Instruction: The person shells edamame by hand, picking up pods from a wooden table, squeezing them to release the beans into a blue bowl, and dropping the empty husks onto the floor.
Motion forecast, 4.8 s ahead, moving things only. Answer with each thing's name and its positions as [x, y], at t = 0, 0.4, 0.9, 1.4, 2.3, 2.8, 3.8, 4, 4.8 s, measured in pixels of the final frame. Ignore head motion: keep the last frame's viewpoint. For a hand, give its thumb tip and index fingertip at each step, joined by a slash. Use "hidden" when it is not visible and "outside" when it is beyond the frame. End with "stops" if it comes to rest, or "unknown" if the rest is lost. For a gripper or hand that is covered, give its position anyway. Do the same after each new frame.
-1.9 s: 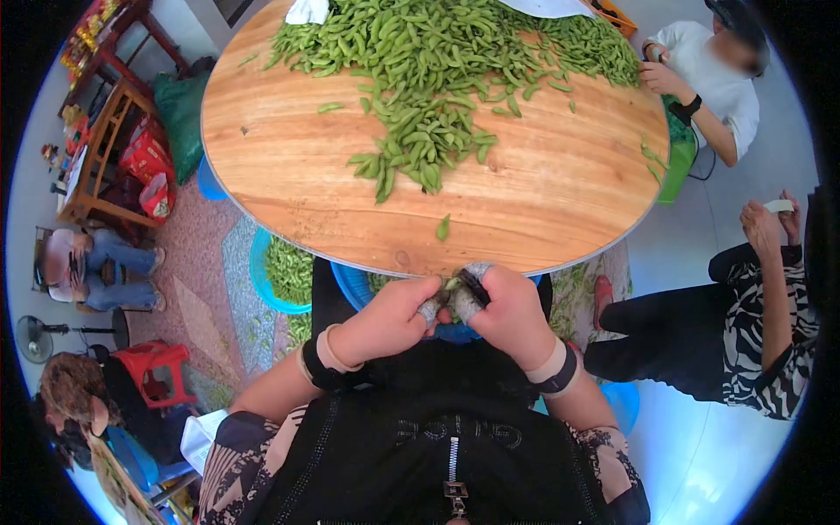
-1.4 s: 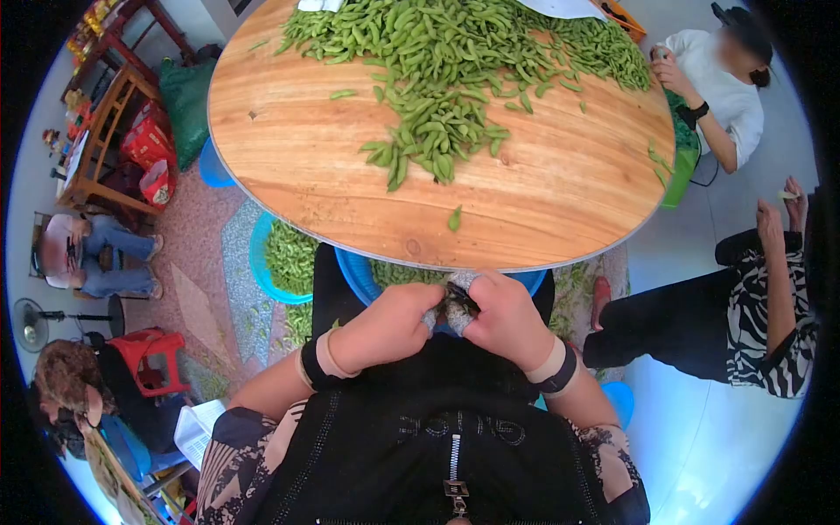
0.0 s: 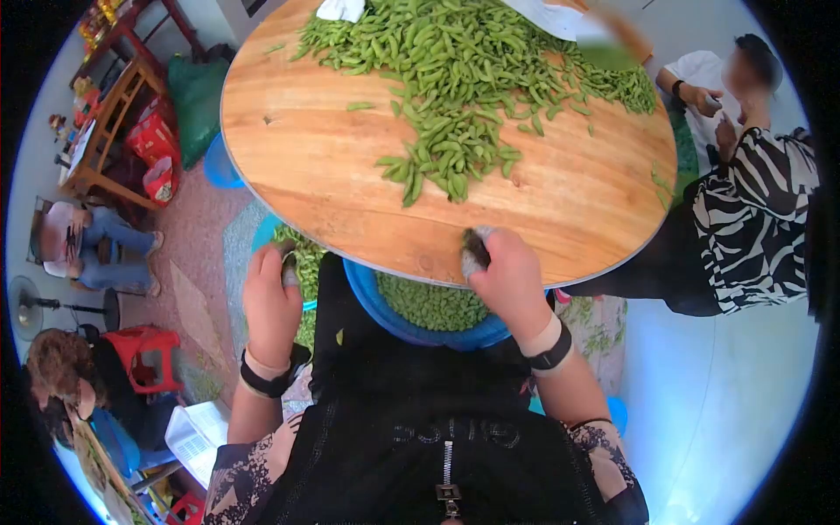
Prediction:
small black knife: [478, 249] [488, 311] [487, 301] [484, 307] [475, 295] [484, 313] [489, 302] [496, 296] [455, 245]
green edamame pod: [467, 239] [463, 304] [460, 290] [458, 293] [453, 282] [454, 290] [462, 301] [468, 313] [309, 272]
left hand: [283, 268]/[285, 247] [459, 325]/[460, 330] [442, 304]/[454, 289] [440, 295]/[455, 303] [436, 296]/[443, 293] [436, 280]/[459, 306] [452, 324]/[451, 317] [458, 327]/[460, 322] [296, 281]/[290, 285]
right hand: [468, 256]/[474, 237] [470, 333]/[474, 304] [482, 314]/[470, 271] [471, 307]/[462, 276] [471, 314]/[456, 275] [469, 313]/[460, 285] [471, 314]/[471, 306] [476, 301]/[471, 310] [440, 252]/[447, 234]

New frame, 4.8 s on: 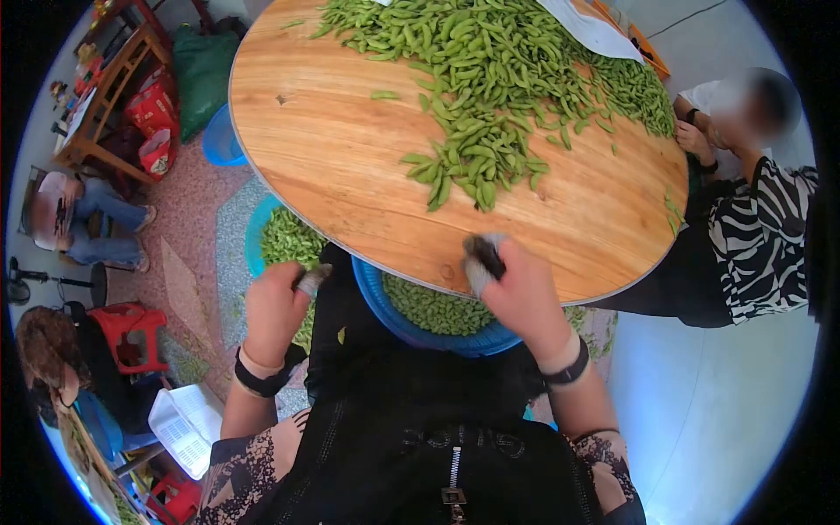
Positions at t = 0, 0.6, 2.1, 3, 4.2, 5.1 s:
small black knife: [487, 257] [493, 266] [507, 295] [519, 313] [470, 325] [503, 327]
green edamame pod: hidden [465, 241] [486, 291] [484, 342] [462, 319] [479, 320]
left hand: [305, 279]/[297, 283] [461, 277]/[468, 272] [460, 307]/[466, 297] [479, 321]/[486, 351] [452, 331]/[464, 329] [464, 325]/[464, 328]
right hand: [472, 264]/[479, 245] [470, 280]/[485, 248] [501, 309]/[484, 280] [512, 325]/[503, 331] [478, 341]/[485, 328] [484, 338]/[494, 319]

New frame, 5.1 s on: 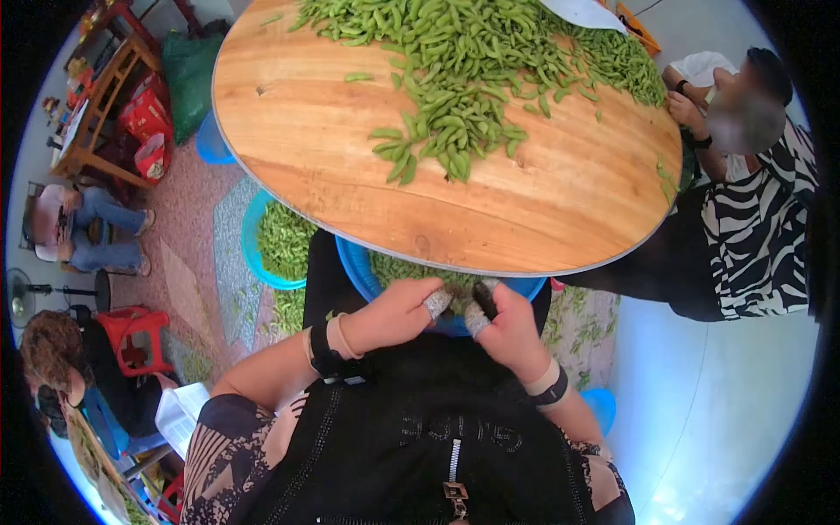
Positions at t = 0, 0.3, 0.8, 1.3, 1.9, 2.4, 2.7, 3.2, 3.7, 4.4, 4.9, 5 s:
small black knife: [484, 301] [484, 298] [485, 301] [486, 296] [472, 166] [495, 228] [492, 249] [490, 260] [492, 266] [460, 282] [473, 185] [481, 193]
green edamame pod: [458, 294] [459, 288] [465, 292] [383, 270] [295, 244] hidden hidden hidden hidden hidden hidden hidden
green edamame pod: hidden hidden hidden hidden [454, 162] [459, 244] [464, 240] [473, 257] [471, 264] [372, 274] hidden hidden
left hand: [443, 299]/[444, 302] [445, 298]/[447, 302] [459, 298]/[455, 292] [437, 288]/[444, 268] [296, 263]/[295, 249] [436, 266]/[445, 250] [440, 267]/[453, 268] [445, 267]/[455, 261] [451, 263]/[463, 277] [363, 269]/[374, 274] [351, 240]/[344, 231] [382, 243]/[379, 232]
right hand: [465, 313]/[474, 292] [463, 309]/[471, 290] [460, 312]/[459, 298] [473, 298]/[477, 287] [463, 177]/[469, 159] [469, 236]/[470, 232] [488, 264]/[477, 236] [488, 273]/[471, 244] [472, 279]/[467, 258] [455, 287]/[448, 264] [473, 197]/[483, 183] [478, 205]/[488, 193]

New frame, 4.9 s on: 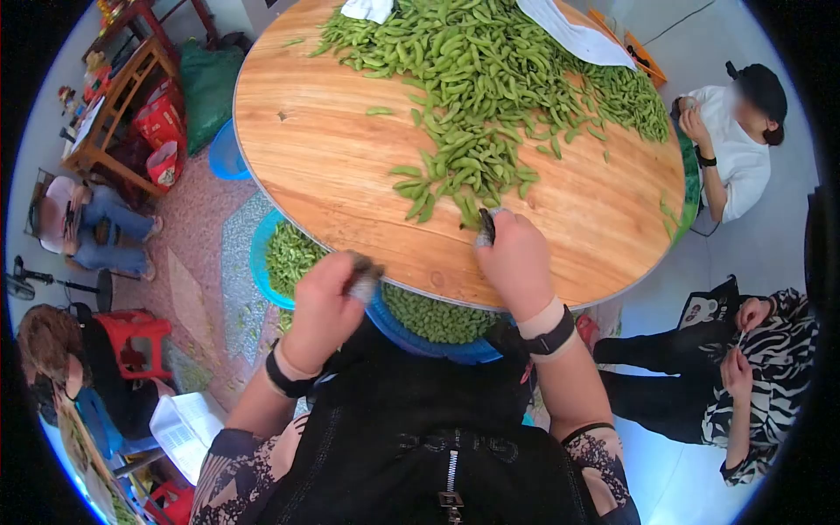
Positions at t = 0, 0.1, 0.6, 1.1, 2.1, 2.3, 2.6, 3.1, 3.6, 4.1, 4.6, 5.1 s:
small black knife: [487, 226] [494, 234] [497, 231] [507, 280] [500, 308] [499, 314] [497, 312] [497, 326] [485, 235] [501, 282] [485, 303] [491, 325]
green edamame pod: [470, 220] [474, 230] [474, 218] [475, 253] [479, 298] [480, 303] [477, 315] [472, 346] [324, 277] hidden hidden hidden
green edamame pod: hidden hidden [468, 230] [468, 230] [468, 230] [468, 230] [468, 230] [468, 230] [470, 230] [472, 284] [464, 297] [464, 310]
left hand: [373, 275]/[366, 266] [402, 279]/[399, 270] [428, 288]/[439, 275] [457, 278]/[471, 271] [476, 309]/[469, 301] [461, 324]/[465, 325] [464, 336]/[468, 340] [465, 358]/[467, 357] [311, 283]/[301, 286] [460, 306]/[468, 307] [445, 314]/[451, 307] [452, 303]/[466, 314]
right hand: [486, 237]/[496, 224] [491, 245]/[501, 233] [490, 234]/[498, 225] [497, 293]/[498, 261] [493, 322]/[477, 294] [496, 327]/[481, 303] [487, 323]/[495, 301] [477, 343]/[476, 329] [471, 241]/[480, 232] [480, 293]/[474, 285] [481, 317]/[469, 290] [476, 330]/[472, 304]

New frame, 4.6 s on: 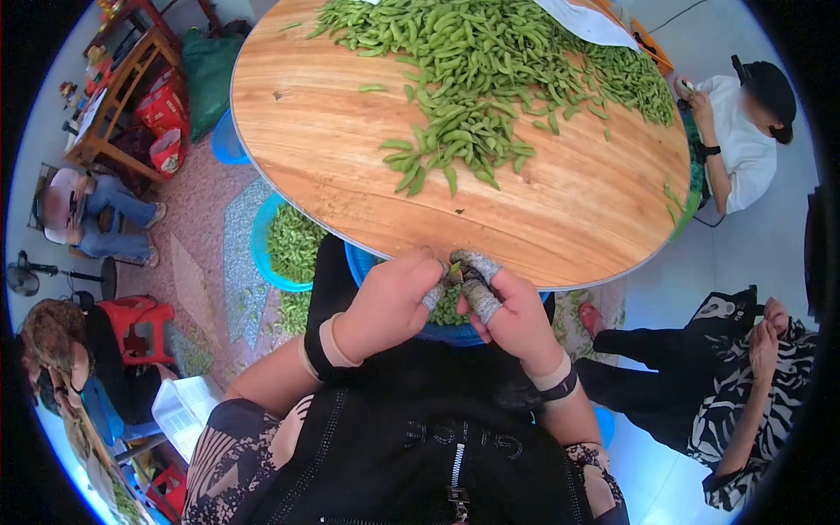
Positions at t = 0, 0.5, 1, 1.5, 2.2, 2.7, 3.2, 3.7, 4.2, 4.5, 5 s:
small black knife: [474, 277] [481, 300] [491, 296] [482, 296] [495, 225] [480, 270] [477, 276] [490, 298] [480, 297] [480, 290] [477, 285]
green edamame pod: [455, 273] [455, 286] [462, 290] [464, 229] hidden hidden hidden hidden hidden hidden hidden
green edamame pod: [487, 180] [487, 180] [487, 180] [487, 180] [464, 212] [452, 254] [457, 275] [464, 286] [455, 292] [454, 286] [451, 304]
left hand: [432, 288]/[438, 279] [438, 275]/[453, 287] [451, 284]/[466, 297] [455, 242]/[452, 240] [327, 239]/[318, 244] [435, 272]/[452, 264] [430, 289]/[436, 279] [447, 280]/[458, 296] [446, 298]/[450, 313] [443, 286]/[449, 304] [440, 328]/[451, 318]
right hand: [470, 291]/[457, 262] [465, 306]/[460, 277] [470, 308]/[470, 283] [484, 300]/[482, 279] [473, 231]/[478, 211] [469, 296]/[466, 251] [473, 294]/[455, 269] [475, 302]/[471, 277] [460, 310]/[459, 294] [457, 302]/[456, 284] [455, 302]/[453, 303]

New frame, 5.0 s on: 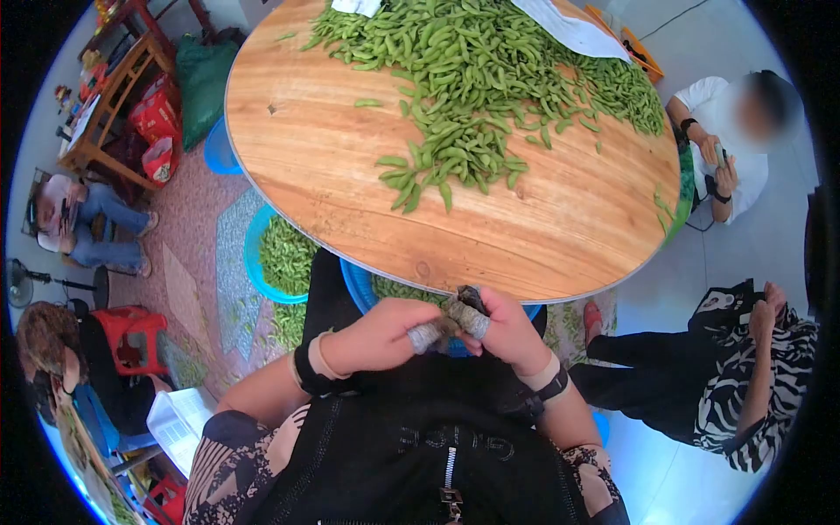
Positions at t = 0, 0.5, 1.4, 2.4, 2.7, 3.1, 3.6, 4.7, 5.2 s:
small black knife: [472, 301] [457, 196] [465, 289] [472, 296] [468, 302] [471, 304] [459, 308] [451, 290] [438, 249]
green edamame pod: [445, 194] [445, 191] [441, 276] [448, 297] [442, 306] [439, 297] [413, 317] hidden hidden
green edamame pod: hidden hidden hidden hidden hidden hidden hidden [424, 260] [280, 250]
left hand: [438, 343]/[449, 333] [278, 263]/[265, 268] [421, 294]/[431, 288] [432, 311]/[437, 312] [436, 321]/[437, 318] [428, 314]/[431, 316] [399, 327]/[410, 323] [407, 282]/[421, 270] [281, 279]/[285, 247]
right hand: [452, 318]/[450, 318] [446, 203]/[459, 199] [463, 300]/[447, 265] [451, 303]/[448, 298] [451, 310]/[449, 308] [455, 308]/[454, 299] [437, 325]/[438, 315] [438, 298]/[433, 272] [427, 258]/[431, 232]

